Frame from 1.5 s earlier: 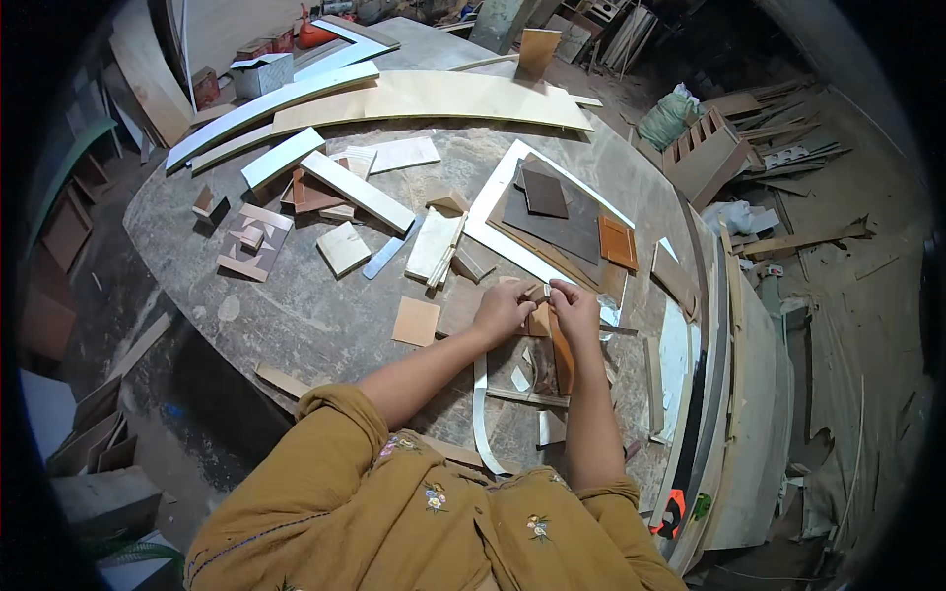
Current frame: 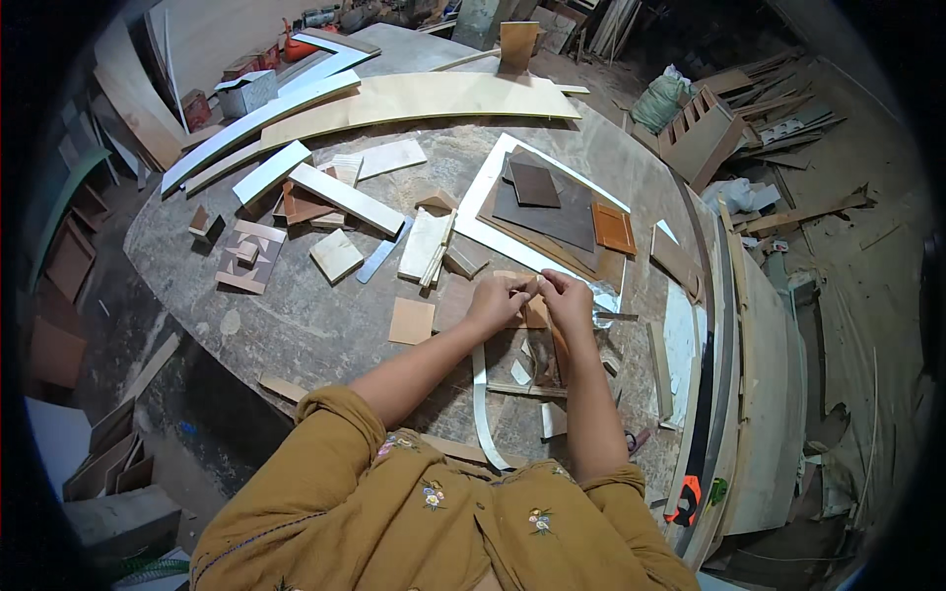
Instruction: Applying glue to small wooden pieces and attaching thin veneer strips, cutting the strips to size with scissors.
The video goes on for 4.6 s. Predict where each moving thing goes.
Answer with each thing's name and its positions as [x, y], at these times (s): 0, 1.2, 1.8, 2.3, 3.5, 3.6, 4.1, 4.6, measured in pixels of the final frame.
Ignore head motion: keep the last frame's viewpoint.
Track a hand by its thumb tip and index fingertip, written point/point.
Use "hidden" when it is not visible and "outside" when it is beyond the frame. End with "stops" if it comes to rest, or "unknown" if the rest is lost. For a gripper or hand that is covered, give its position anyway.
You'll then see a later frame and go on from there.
short tan veneer strip: [529, 285] [530, 283] [528, 295] [550, 349] [541, 379] [539, 376] [546, 349] [548, 346]
black-handled scissors: [628, 436] [628, 436] [628, 436] [628, 436] [628, 436] [628, 436] [607, 428] [607, 428]
left hand: [528, 294]/[529, 284] [523, 298]/[524, 288] [523, 306]/[544, 292] [543, 355]/[560, 350] [545, 366]/[548, 373] [544, 361]/[543, 373] [545, 339]/[540, 341] [546, 347]/[534, 340]
right hand: [541, 279]/[544, 274] [542, 276]/[546, 272] [579, 323]/[574, 307] [578, 384]/[583, 374] [599, 387]/[595, 377] [608, 385]/[602, 381] [607, 433]/[619, 420] [596, 452]/[622, 432]

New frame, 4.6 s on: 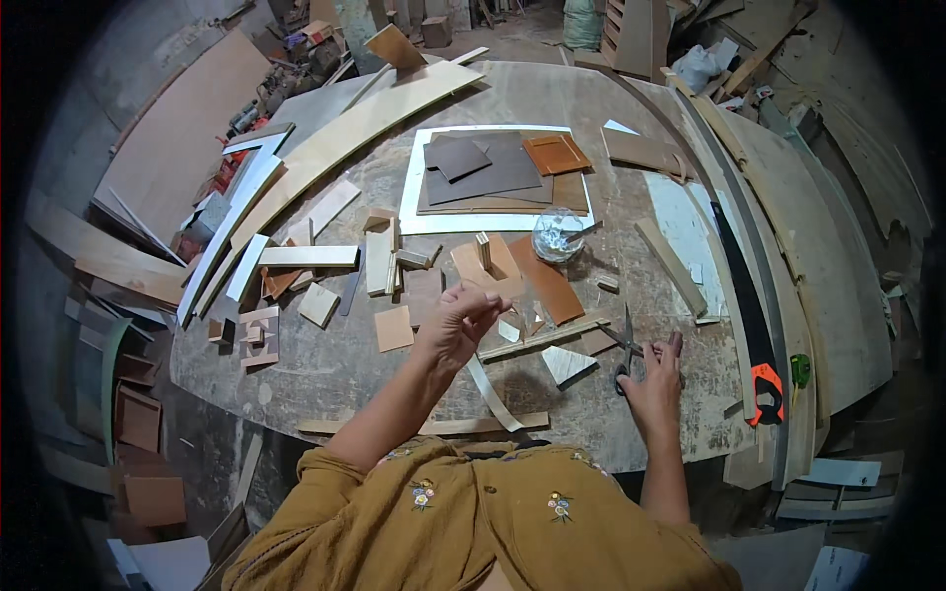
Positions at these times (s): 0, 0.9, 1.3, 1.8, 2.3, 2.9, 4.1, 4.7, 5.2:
short tan veneer strip: [495, 294] [524, 308] [535, 317] [531, 323] [530, 324] [528, 323] [510, 314] [530, 338] [513, 320]
black-handled scissors: [627, 350] [617, 329] [594, 360] [576, 356] [572, 357] [571, 355] [581, 342] [560, 317] [558, 351]
left hand: [492, 296]/[479, 295] [525, 315]/[524, 302] [522, 326]/[530, 303] [516, 329]/[527, 302] [520, 331]/[525, 310] [513, 332]/[523, 310] [502, 315]/[499, 303] [524, 344]/[523, 332] [503, 320]/[507, 315]
right hand: [631, 380]/[651, 348] [605, 358]/[613, 329] [586, 402]/[582, 366] [577, 402]/[580, 357] [573, 406]/[574, 361] [573, 400]/[572, 365] [559, 376]/[565, 347] [544, 349]/[547, 318] [557, 393]/[563, 359]

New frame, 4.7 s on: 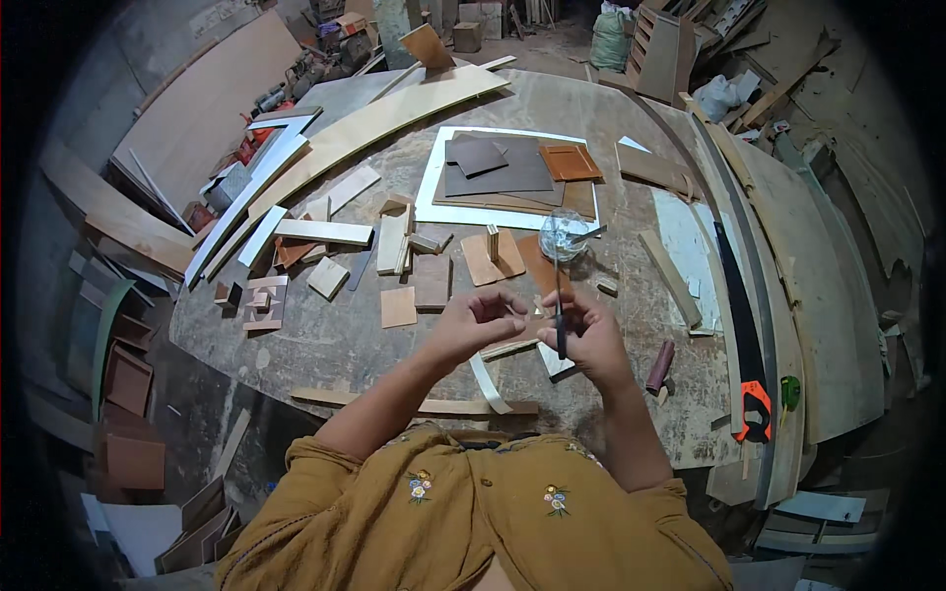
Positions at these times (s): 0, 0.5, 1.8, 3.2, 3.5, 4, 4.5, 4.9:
short tan veneer strip: [529, 321] [515, 302] [513, 311] [536, 331] [516, 290] [494, 270] stops
black-handled scissors: [559, 304] [554, 337] [550, 349] [569, 305] [592, 287] [553, 323] [538, 342] [538, 344]
left hand: [523, 325]/[523, 315] [505, 300]/[510, 297] [508, 312]/[513, 312] [532, 347]/[537, 327] [514, 297]/[508, 265] [500, 282]/[499, 286] [504, 290]/[504, 288] [502, 290]/[503, 285]
right hand: [541, 332]/[547, 303] [550, 375]/[558, 345] [550, 389]/[551, 361] [545, 334]/[557, 309] [552, 311]/[573, 289] [538, 348]/[542, 328] [529, 377]/[537, 340] [527, 379]/[536, 345]

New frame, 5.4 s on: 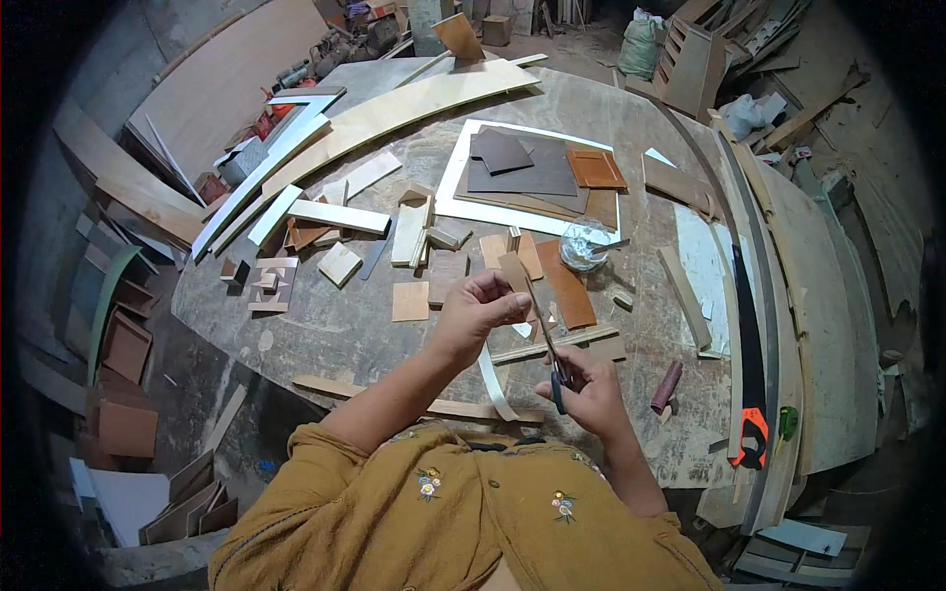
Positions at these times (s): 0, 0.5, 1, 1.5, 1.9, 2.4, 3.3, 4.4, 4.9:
short tan veneer strip: [517, 284] [522, 290] [529, 295] [535, 305] [538, 312] [544, 330] [546, 330] [544, 317] [542, 323]
black-handled scissors: [551, 353] [550, 353] [552, 356] [553, 357] [554, 359] [557, 361] [559, 358] [586, 356] [577, 354]
left hand: [524, 297]/[523, 293] [524, 293]/[524, 293] [530, 296]/[529, 303] [535, 301]/[533, 309] [539, 311]/[540, 313] [545, 323]/[541, 330] [548, 326]/[540, 336] [540, 315]/[537, 323] [540, 321]/[540, 328]
right hand: [541, 390]/[551, 364] [537, 388]/[551, 362] [533, 389]/[551, 359] [530, 389]/[550, 363] [527, 388]/[550, 365] [527, 387]/[553, 366] [532, 383]/[553, 369] [557, 366]/[565, 359] [548, 365]/[557, 358]

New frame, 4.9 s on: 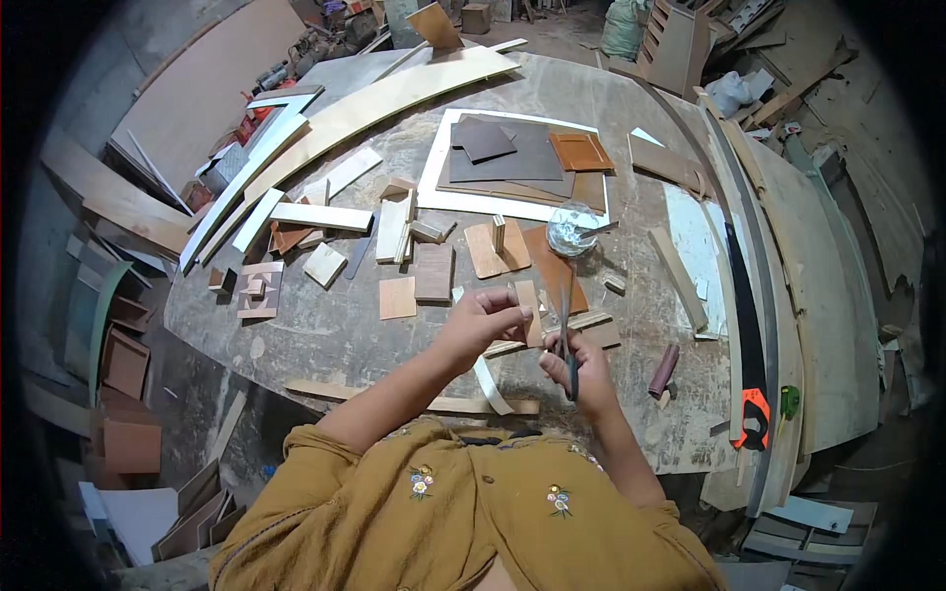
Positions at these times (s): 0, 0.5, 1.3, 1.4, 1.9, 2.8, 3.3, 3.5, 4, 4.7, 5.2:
short tan veneer strip: [529, 313] [542, 309] [496, 279] [498, 279] [500, 282] [508, 296] [516, 318] [516, 318] [521, 319] [490, 294] [518, 278]
black-handled scissors: [568, 343] [583, 313] [538, 348] [539, 347] [540, 347] [538, 348] [534, 349] [534, 348] [566, 342] [617, 336] [611, 329]
left hand: [527, 311]/[528, 319] [526, 324]/[536, 309] [501, 289]/[501, 303] [503, 290]/[501, 307] [506, 293]/[504, 306] [511, 298]/[507, 303] [514, 307]/[513, 310] [517, 306]/[512, 315] [516, 306]/[507, 315] [492, 294]/[497, 295] [525, 280]/[523, 262]
right hand: [538, 356]/[547, 349] [546, 336]/[560, 317] [517, 381]/[545, 356] [518, 379]/[547, 357] [518, 379]/[550, 363] [515, 379]/[551, 366] [510, 378]/[538, 357] [514, 377]/[542, 360] [539, 359]/[562, 357] [614, 360]/[638, 323] [615, 257]/[639, 246]

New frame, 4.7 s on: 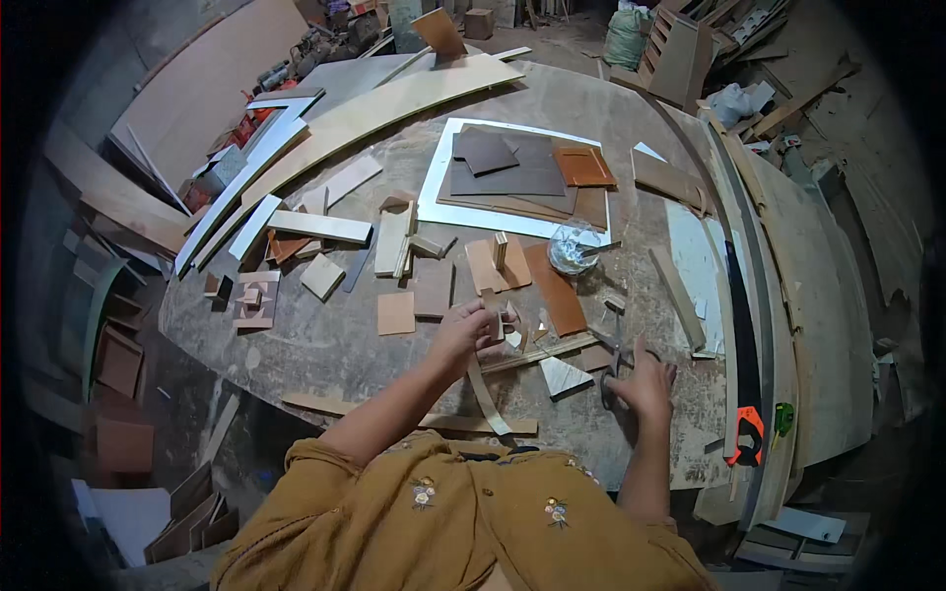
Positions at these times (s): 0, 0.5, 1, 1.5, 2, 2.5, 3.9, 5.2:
short tan veneer strip: [491, 313] [519, 297] [540, 269] [538, 267] [540, 264] [542, 265] [542, 266] [540, 296]
orange-brown glue spreader strip: [600, 250] [600, 250] [586, 256] [580, 259] [572, 252] [576, 266] [608, 276] [599, 296]
left hand: [492, 314]/[498, 315] [526, 300]/[524, 281] [555, 272]/[544, 252] [547, 264]/[545, 248] [549, 263]/[552, 255] [552, 261]/[553, 252] [539, 258]/[550, 270] [529, 295]/[551, 292]
right hand: [612, 380]/[637, 343] [617, 277]/[641, 266] [597, 250]/[595, 250] [592, 249]/[587, 252] [589, 247]/[586, 248] [597, 257]/[589, 262] [633, 291]/[628, 281] [626, 302]/[621, 291]

